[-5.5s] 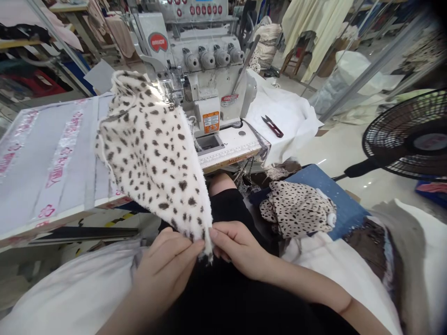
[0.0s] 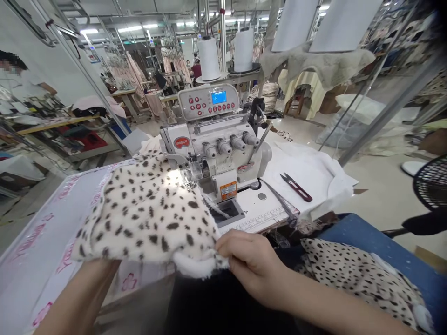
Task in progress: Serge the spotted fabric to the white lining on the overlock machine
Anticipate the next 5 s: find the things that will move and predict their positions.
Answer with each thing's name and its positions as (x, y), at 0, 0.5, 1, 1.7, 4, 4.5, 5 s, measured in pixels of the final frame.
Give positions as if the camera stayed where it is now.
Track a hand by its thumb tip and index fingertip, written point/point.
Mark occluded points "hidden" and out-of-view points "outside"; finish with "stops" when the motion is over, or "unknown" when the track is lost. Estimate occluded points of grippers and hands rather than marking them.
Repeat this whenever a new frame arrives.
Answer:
spotted plush fabric with white lining: (149, 214) (144, 190) (149, 189) (147, 186) (82, 259) (93, 283) (105, 308)
right hand: (232, 255)/(221, 265) (212, 217)/(202, 225) (203, 204)/(194, 204) (204, 207)/(197, 212) unknown

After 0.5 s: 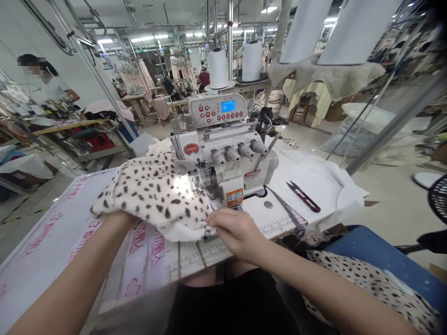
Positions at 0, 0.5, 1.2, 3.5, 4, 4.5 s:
spotted plush fabric with white lining: (154, 195) (157, 193) (156, 191) (90, 262) (99, 287) (109, 315)
right hand: (219, 225)/(209, 232) (211, 211)/(202, 211) (211, 214)/(204, 219) unknown

